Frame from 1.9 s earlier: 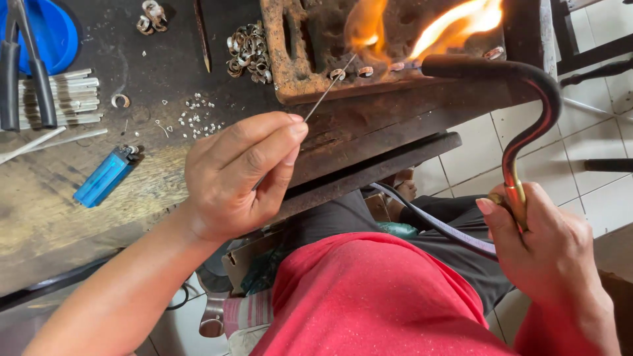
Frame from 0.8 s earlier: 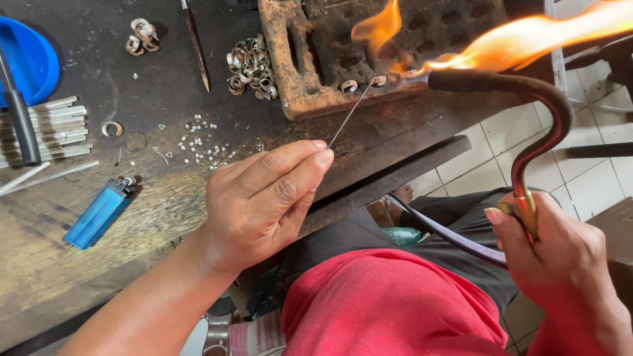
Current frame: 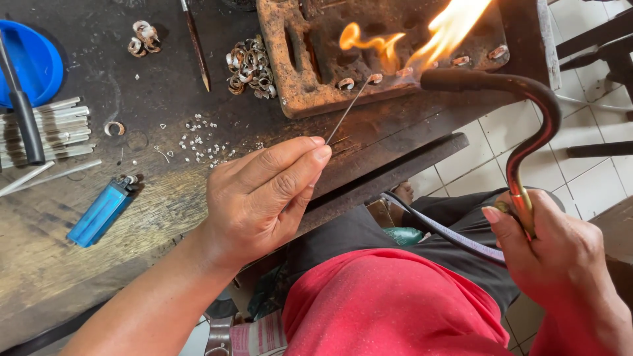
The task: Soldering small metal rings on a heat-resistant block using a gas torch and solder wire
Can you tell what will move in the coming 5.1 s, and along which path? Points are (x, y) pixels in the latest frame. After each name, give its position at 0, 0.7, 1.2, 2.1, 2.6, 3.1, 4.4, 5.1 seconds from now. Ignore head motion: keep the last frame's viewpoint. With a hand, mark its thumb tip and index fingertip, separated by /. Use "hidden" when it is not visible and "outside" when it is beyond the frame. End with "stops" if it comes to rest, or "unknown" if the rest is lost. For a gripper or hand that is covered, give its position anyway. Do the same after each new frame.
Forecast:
gas torch with curved neck and brass handle: (551, 116) (534, 127) (546, 114) (552, 81) (551, 84) (556, 90) (549, 100) (620, 79)
thin solder wire: (347, 112) (354, 107) (354, 104) (372, 127) (365, 128) (364, 131) (367, 119) (363, 118)
left hand: (312, 170)/(325, 153) (319, 169)/(329, 155) (316, 168)/(326, 154) (345, 194)/(350, 179) (342, 196)/(347, 182) (343, 197)/(348, 183) (349, 184)/(353, 170) (345, 183)/(349, 169)
right hand: (498, 217)/(512, 219) (495, 220)/(514, 223) (502, 214)/(522, 215) (524, 204)/(530, 200) (520, 205)/(535, 209) (517, 210)/(533, 210) (512, 212)/(528, 211) (535, 201)/(547, 198)

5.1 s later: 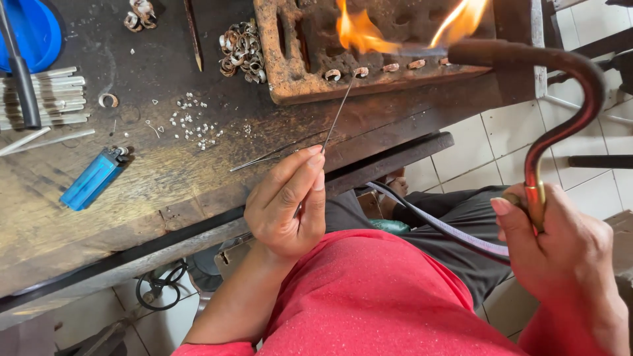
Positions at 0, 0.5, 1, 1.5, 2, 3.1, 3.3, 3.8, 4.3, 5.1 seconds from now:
gas torch with curved neck and brass handle: (594, 95) (541, 112) (528, 117) (536, 116) (535, 117) (537, 112) (541, 111) (541, 112) (548, 110) (537, 110)
right hand: (504, 205)/(516, 204) (486, 209)/(497, 208) (481, 209)/(494, 206) (484, 209)/(494, 204) (483, 210)/(493, 205) (495, 208)/(512, 212) (494, 206)/(511, 209) (493, 209)/(505, 202) (499, 206)/(511, 201) (491, 207)/(502, 200)

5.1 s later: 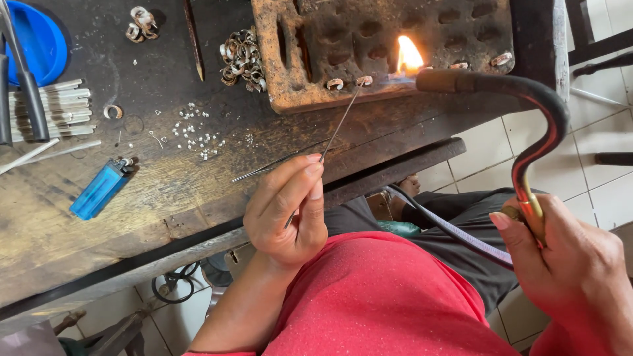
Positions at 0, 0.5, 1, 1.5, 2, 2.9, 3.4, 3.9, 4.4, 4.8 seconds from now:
gas torch with curved neck and brass handle: (558, 119) (563, 119) (560, 119) (558, 118) (558, 118) (584, 111) (568, 118) (574, 119) (548, 125) (556, 122)

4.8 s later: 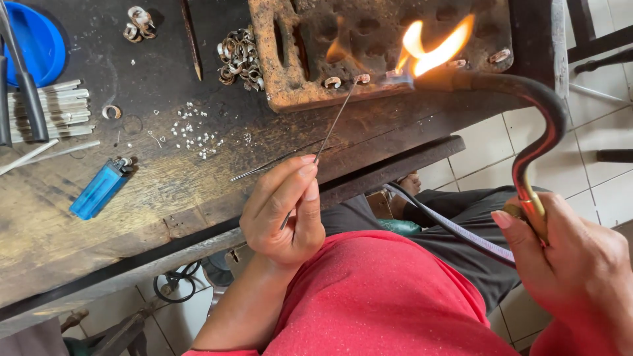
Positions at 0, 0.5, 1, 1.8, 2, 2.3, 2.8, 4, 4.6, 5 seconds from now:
gas torch with curved neck and brass handle: (556, 119) (548, 120) (567, 108) (612, 100) (535, 125) (531, 126) (548, 120) (562, 117) (606, 98) (593, 98)
right hand: (506, 219)/(520, 213) (505, 222)/(518, 214) (509, 216)/(525, 212) (528, 215)/(543, 213) (505, 223)/(528, 231) (504, 222)/(530, 238) (503, 220)/(516, 213) (502, 218)/(516, 211) (522, 216)/(536, 211) (521, 216)/(532, 218)

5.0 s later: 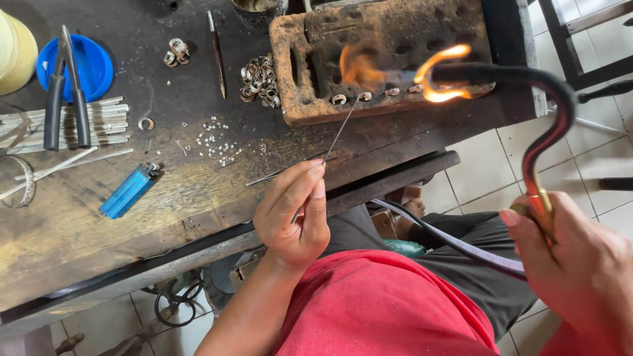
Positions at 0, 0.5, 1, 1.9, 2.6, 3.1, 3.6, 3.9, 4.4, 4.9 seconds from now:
gas torch with curved neck and brass handle: (566, 109) (514, 116) (517, 124) (536, 134) (530, 136) stops
right hand: (513, 216)/(524, 219) (499, 221)/(525, 233) (499, 219)/(518, 228) (496, 224)/(504, 220) (491, 224)/(500, 217) (489, 223)/(497, 217) stops

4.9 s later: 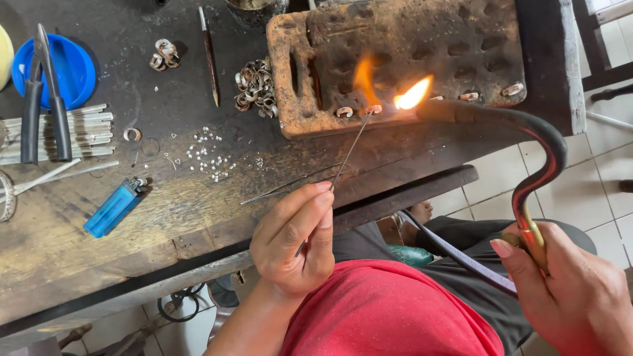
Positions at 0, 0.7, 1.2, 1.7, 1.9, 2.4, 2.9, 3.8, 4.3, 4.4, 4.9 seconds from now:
gas torch with curved neck and brass handle: (557, 153) (557, 153) (555, 154) (556, 154) (557, 153) (551, 153) (553, 154) (572, 153) (567, 164) (552, 161) outside
right hand: (504, 249)/(515, 243) (508, 252)/(523, 249) (506, 252)/(522, 248) (507, 250)/(519, 242) (506, 249)/(520, 245) (504, 250)/(518, 247) (505, 249)/(516, 243) (510, 247)/(519, 245) (501, 252)/(512, 246) (497, 250)/(507, 243) (526, 242)/(518, 266)

